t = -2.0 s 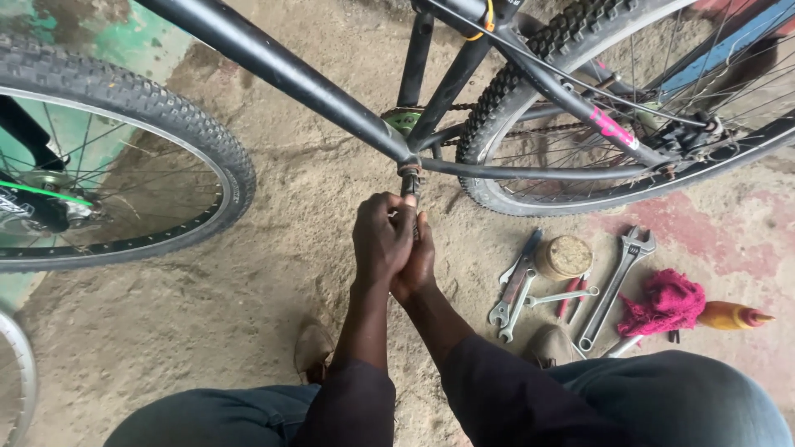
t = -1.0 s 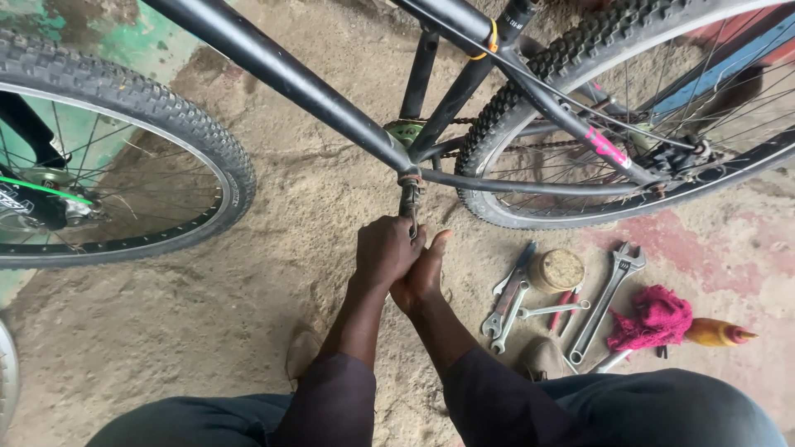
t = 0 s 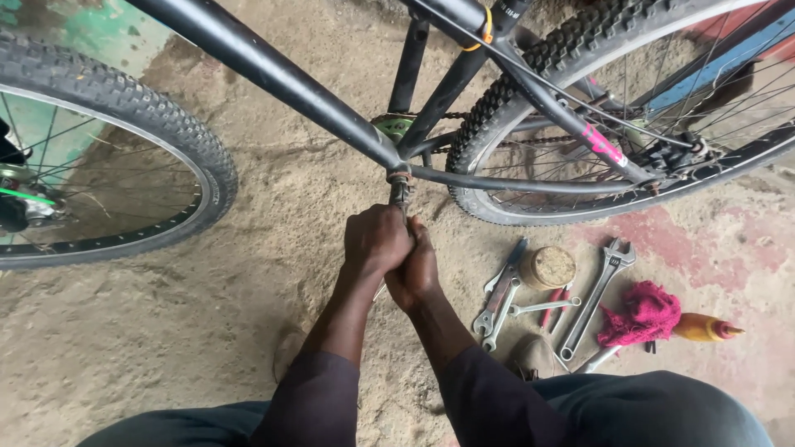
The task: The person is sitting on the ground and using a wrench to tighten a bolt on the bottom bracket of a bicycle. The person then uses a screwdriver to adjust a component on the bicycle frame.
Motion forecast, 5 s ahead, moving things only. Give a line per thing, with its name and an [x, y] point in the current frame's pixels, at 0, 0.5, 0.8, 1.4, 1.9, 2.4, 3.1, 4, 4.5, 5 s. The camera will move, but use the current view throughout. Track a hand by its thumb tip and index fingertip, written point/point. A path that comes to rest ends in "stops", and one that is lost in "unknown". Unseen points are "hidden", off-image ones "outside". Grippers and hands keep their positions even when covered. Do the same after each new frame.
black folding hex-key multi-tool: [406, 227] [407, 226] [407, 228] [406, 233] hidden hidden [408, 234] [425, 232] [435, 231] [411, 259]
left hand: [403, 226]/[399, 237] [413, 236]/[399, 242] [409, 231]/[399, 240] [413, 248]/[398, 246] [408, 232]/[400, 245] [395, 230]/[397, 247] [415, 241]/[398, 242] [424, 214]/[426, 227] [416, 204]/[436, 208] [365, 226]/[404, 244]
right hand: [417, 218]/[393, 215] [417, 225]/[390, 220] [408, 222]/[386, 220] [429, 228]/[391, 228] [396, 229]/[396, 230] [390, 226]/[402, 235] [430, 239]/[399, 235] [413, 230]/[424, 240] [448, 215]/[442, 241] [415, 233]/[428, 231]

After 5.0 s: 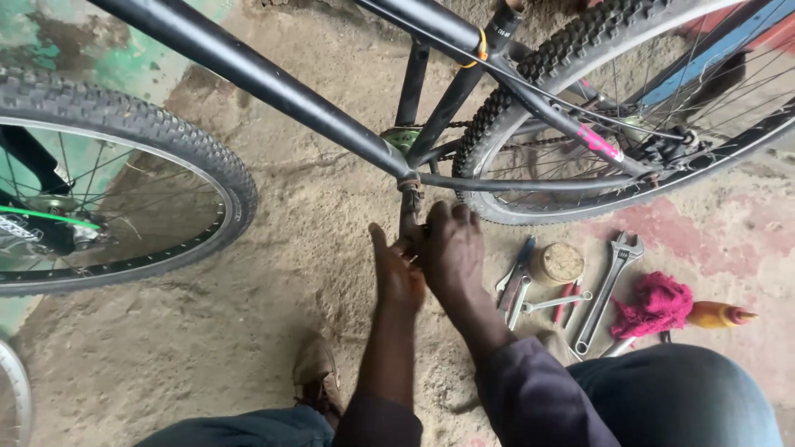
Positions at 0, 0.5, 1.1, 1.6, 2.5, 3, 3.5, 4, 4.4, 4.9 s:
black folding hex-key multi-tool: [414, 252] [422, 257] [436, 237] [436, 248] [427, 262] [429, 257] [431, 256] [429, 240] [416, 263] [416, 260]
left hand: [370, 223]/[407, 239] [409, 223]/[400, 236] [390, 246]/[369, 236] [397, 241]/[388, 247] [421, 245]/[416, 238] [416, 236]/[413, 230] [414, 242]/[418, 232] [413, 219]/[415, 248] [416, 236]/[416, 234] [406, 227]/[413, 229]
right hand: [416, 227]/[429, 225] [450, 237]/[429, 242] [407, 243]/[423, 233] [413, 248]/[428, 247] [435, 242]/[423, 251] [448, 241]/[421, 246] [448, 240]/[427, 247] [428, 244]/[430, 234] [436, 254]/[432, 255] [429, 246]/[416, 251]

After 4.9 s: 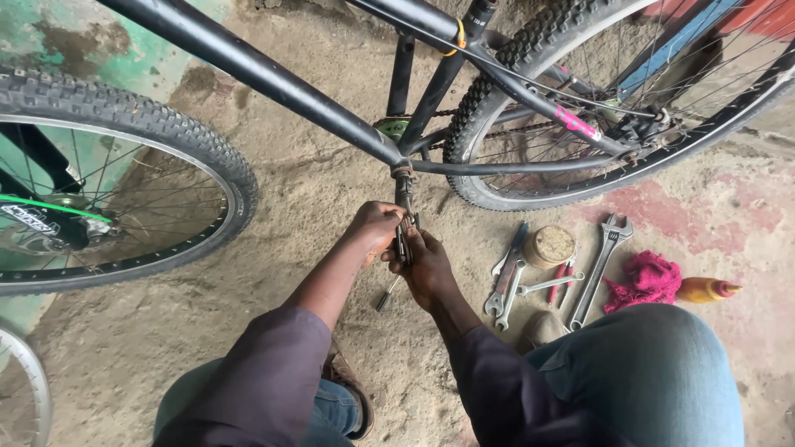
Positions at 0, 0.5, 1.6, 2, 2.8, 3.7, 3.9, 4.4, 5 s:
black folding hex-key multi-tool: [404, 242] [409, 230] [412, 234] [416, 230] [409, 241] [413, 240] [414, 237] [417, 235] [403, 240]
left hand: [394, 212]/[401, 214] [396, 212]/[401, 215] [402, 214]/[411, 208] [411, 218]/[419, 217] [400, 210]/[412, 217] [400, 212]/[414, 227] [398, 212]/[411, 222] [404, 207]/[414, 210] [397, 206]/[401, 209]
right hand: [414, 227]/[402, 232] [403, 236]/[404, 231] [400, 229]/[396, 240] [397, 248]/[400, 251] [422, 225]/[396, 236] [424, 214]/[404, 233] [424, 211]/[404, 226] [426, 210]/[406, 225] [413, 214]/[397, 234]

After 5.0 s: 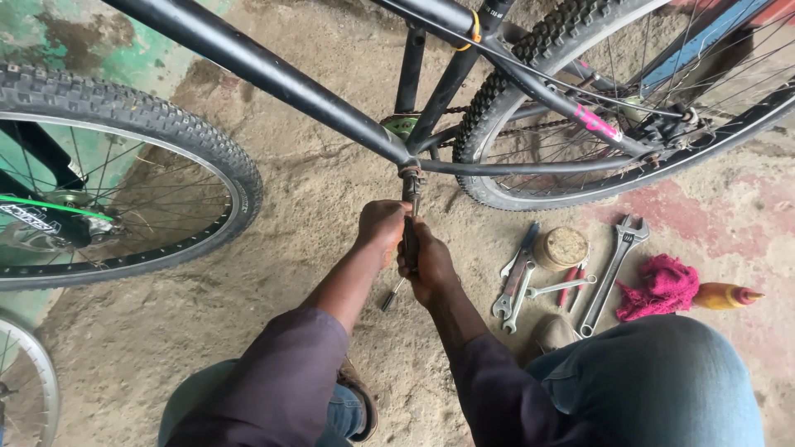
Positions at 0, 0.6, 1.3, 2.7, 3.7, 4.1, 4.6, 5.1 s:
black folding hex-key multi-tool: [410, 242] [424, 230] [473, 188] [484, 200] [470, 206] [472, 209] [465, 209] [464, 204]
right hand: [421, 216]/[403, 235] [410, 236]/[432, 222] [464, 203]/[476, 186] [476, 189]/[481, 184] [459, 206]/[468, 200] [465, 204]/[470, 203] [456, 199]/[463, 195] [455, 198]/[464, 195]

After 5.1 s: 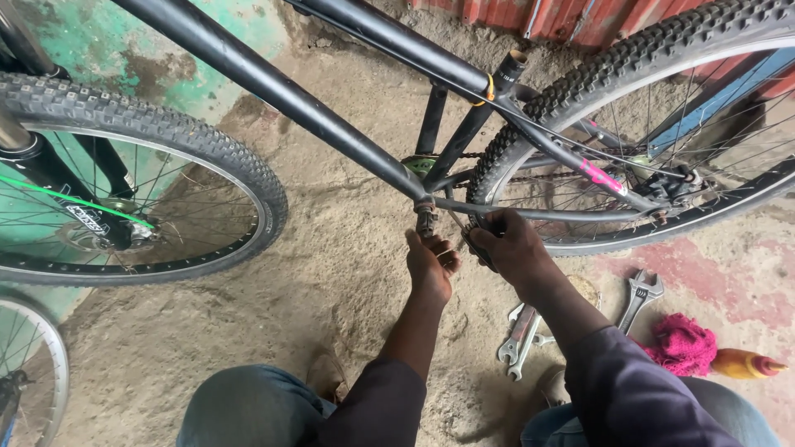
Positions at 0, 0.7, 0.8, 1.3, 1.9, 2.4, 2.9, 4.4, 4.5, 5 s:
black folding hex-key multi-tool: [478, 240] [477, 241] [477, 242] [476, 240] [475, 240] [475, 241] [479, 260] [479, 304] stops
black bicycle crank arm: [425, 227] [424, 226] [424, 227] [424, 228] [426, 222] [425, 224] [426, 225] [440, 231] stops
left hand: [411, 234]/[429, 242] [418, 233]/[435, 240] [412, 236]/[434, 241] [412, 235]/[434, 242] [416, 227]/[433, 241] [422, 227]/[433, 241] [427, 229]/[437, 242] [433, 224]/[424, 232] [432, 224]/[423, 232] [439, 185]/[437, 182]
right hand: [471, 233]/[479, 231] [470, 234]/[479, 231] [470, 234]/[479, 231] [470, 234]/[479, 230] [470, 236]/[478, 231] [468, 236]/[477, 231] [476, 260]/[488, 257] [439, 233]/[443, 244] [433, 243]/[444, 247] [432, 252]/[456, 249]

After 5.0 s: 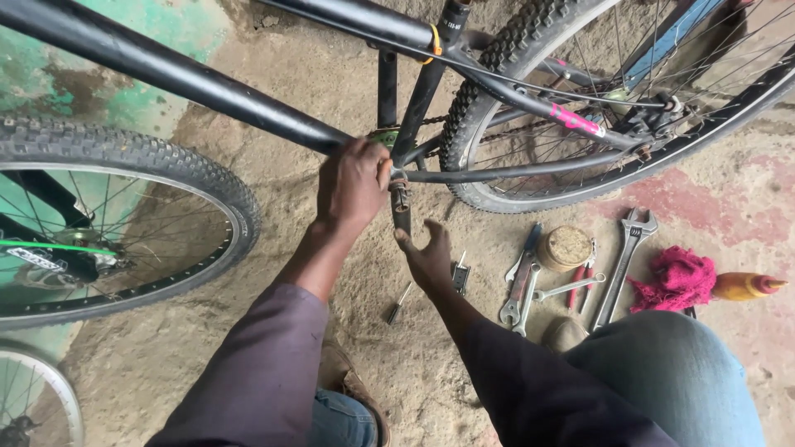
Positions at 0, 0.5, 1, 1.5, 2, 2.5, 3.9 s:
black bicycle crank arm: [401, 216] [406, 201] [404, 201] [403, 202] [399, 202] [397, 225] [394, 196]
left hand: [385, 164]/[382, 161] [382, 164]/[358, 146] [385, 163]/[358, 144] [385, 164]/[359, 142] [410, 147]/[362, 97] [430, 136]/[372, 76] [414, 137]/[377, 75]
right hand: [393, 234]/[422, 226] [403, 200]/[391, 210] [401, 200]/[389, 213] [401, 200]/[389, 213] [406, 201]/[396, 210] [417, 228]/[410, 243] [390, 188]/[386, 208]

